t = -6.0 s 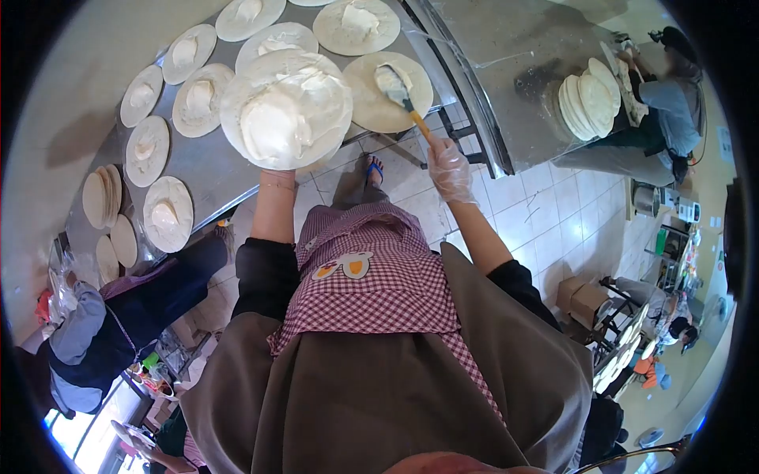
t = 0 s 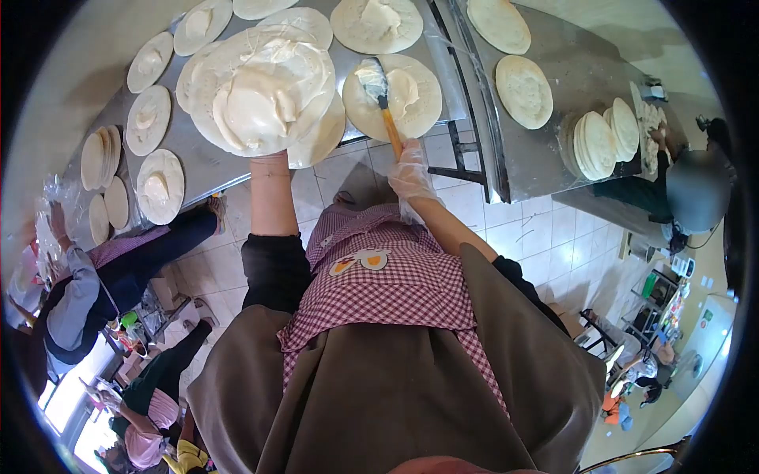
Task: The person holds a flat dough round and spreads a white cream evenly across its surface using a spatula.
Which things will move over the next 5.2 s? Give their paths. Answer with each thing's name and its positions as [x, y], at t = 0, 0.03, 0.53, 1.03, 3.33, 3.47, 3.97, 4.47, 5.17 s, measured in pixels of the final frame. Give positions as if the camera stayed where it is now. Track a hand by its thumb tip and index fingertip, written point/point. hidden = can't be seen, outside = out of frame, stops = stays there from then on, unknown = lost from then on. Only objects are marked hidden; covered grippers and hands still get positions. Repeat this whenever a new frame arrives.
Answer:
cream-covered dough round: hidden hidden [272, 86] [346, 42] hidden hidden [424, 18] [438, 17] [450, 48]
spatula with wooden handle: [385, 109] [386, 108] [400, 104] [419, 100] [516, 56] [529, 55] [496, 81] [482, 86] [459, 80]
right hand: [388, 161]/[404, 146] [389, 159]/[403, 145] [412, 166]/[412, 156] [435, 156]/[434, 140] [532, 87]/[529, 82] [545, 89]/[535, 83] [507, 134]/[508, 118] [489, 145]/[490, 124] [497, 143]/[466, 134]

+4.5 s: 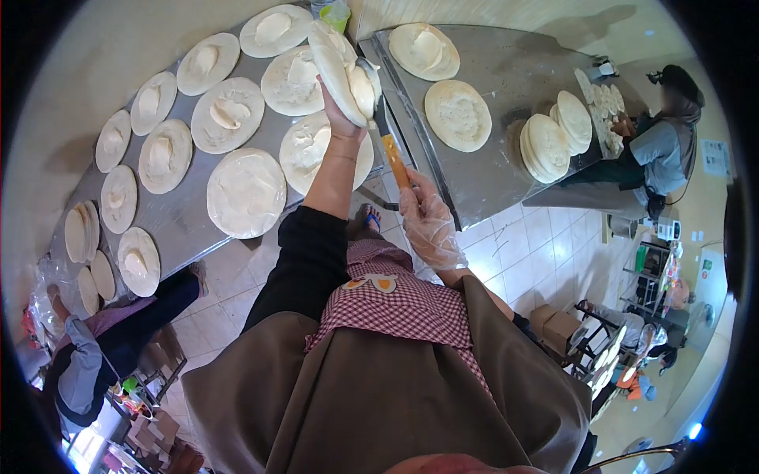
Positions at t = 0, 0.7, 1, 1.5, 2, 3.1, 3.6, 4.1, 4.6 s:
cream-covered dough round: [340, 75] [364, 98] [366, 105] [334, 102] [265, 131] [221, 216] [224, 237] [187, 259] [149, 285]
spatula with wooden handle: [388, 136] [353, 145] [442, 132] [479, 138] [454, 148] [246, 236] [269, 239] [258, 271] [183, 309]
left hand: [314, 77]/[336, 56] [315, 99]/[339, 80] [322, 100]/[349, 80] [292, 101]/[320, 81] [236, 129]/[261, 105] [179, 207]/[199, 186] [172, 238]/[188, 204] [158, 284]/[157, 245] [132, 298]/[125, 272]
right hand: [403, 193]/[403, 171] [398, 197]/[372, 193] [467, 187]/[438, 178] [475, 171]/[485, 159] [454, 181]/[461, 169] [301, 255]/[286, 240] [324, 261]/[314, 250] [310, 290]/[300, 279] [229, 335]/[217, 325]

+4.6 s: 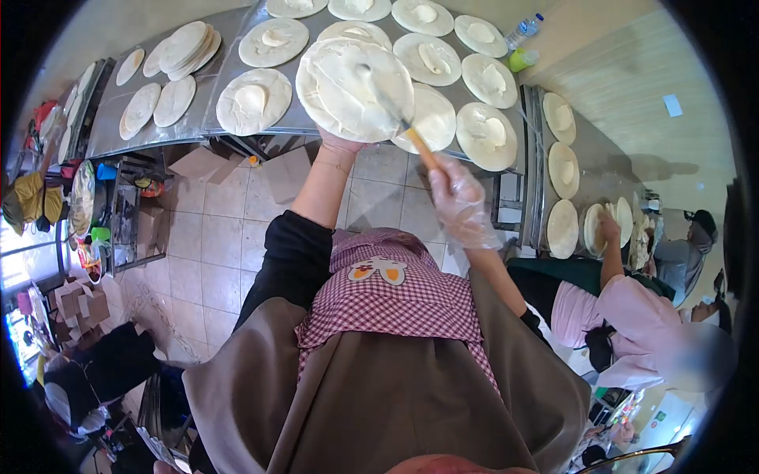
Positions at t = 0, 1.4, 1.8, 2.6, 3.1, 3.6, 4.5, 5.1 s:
cream-covered dough round: [355, 90] [350, 92] [347, 68] [321, 49] [323, 44] [338, 57] [362, 79] [367, 86]
spatula with wooden handle: [407, 127] [345, 110] [379, 104] [364, 117] [406, 100] [410, 83] [396, 68] [359, 104]
left hand: [313, 86]/[345, 60] [309, 70]/[341, 59] [308, 51]/[341, 35] [287, 49]/[321, 29] [286, 40]/[318, 21] unknown
right hand: [435, 178]/[436, 161] [384, 155]/[385, 135] [404, 148]/[407, 128] [389, 157]/[391, 138] [424, 141]/[426, 127] [426, 128]/[430, 114] [419, 110]/[420, 101] [402, 140]/[401, 122]

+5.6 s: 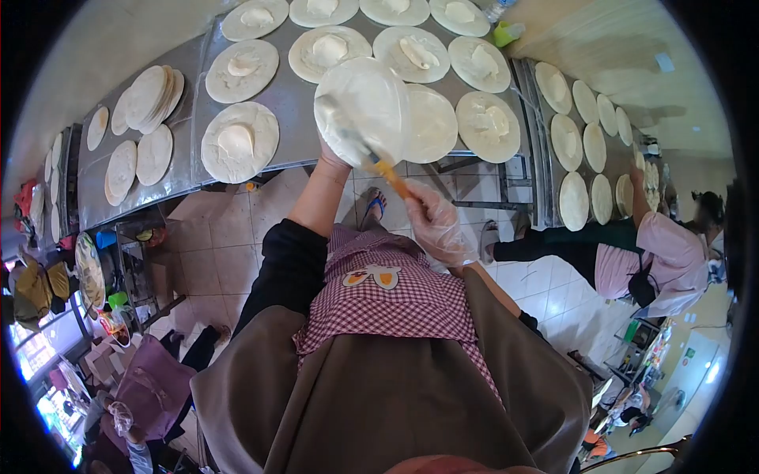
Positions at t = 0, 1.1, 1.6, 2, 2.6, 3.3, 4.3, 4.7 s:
cream-covered dough round: [362, 113] hidden hidden hidden hidden [367, 132] [327, 101] [311, 95]
spatula with wooden handle: [375, 159] [370, 146] [421, 111] [368, 138] [371, 158] [395, 127] [412, 144] [396, 165]
right hand: [412, 201]/[411, 183] [418, 182]/[413, 164] [445, 157]/[439, 151] [420, 171]/[416, 154] [405, 198]/[402, 180] [440, 162]/[433, 148] [441, 192]/[439, 174] [422, 213]/[421, 195]

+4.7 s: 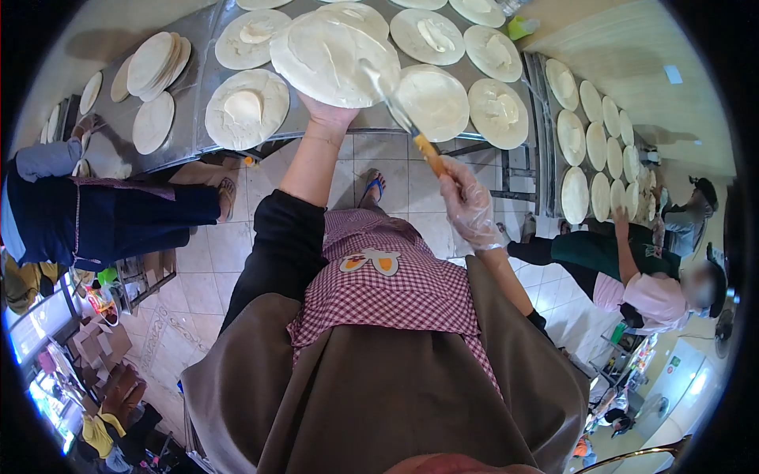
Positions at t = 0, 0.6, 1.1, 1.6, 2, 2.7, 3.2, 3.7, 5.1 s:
cream-covered dough round: [336, 58] [336, 52] [339, 54] [341, 55] [347, 58] [353, 64] [366, 78] [354, 78] [368, 103]
spatula with wooden handle: [416, 135] [416, 138] [433, 132] [427, 128] [427, 135] [431, 100] [413, 104] [400, 129] [436, 44]
left hand: [296, 58]/[331, 33] [282, 58]/[319, 26] [291, 58]/[327, 27] [304, 56]/[339, 31] [305, 54]/[339, 33] [317, 55]/[342, 36] [330, 65]/[355, 48] [322, 68]/[344, 51] [347, 79]/[372, 74]
right hand: [440, 185]/[440, 166] [439, 183]/[441, 166] [449, 178]/[451, 163] [445, 180]/[450, 161] [449, 184]/[451, 165] [452, 152]/[451, 137] [441, 151]/[441, 134] [436, 163]/[434, 147] [478, 70]/[477, 74]

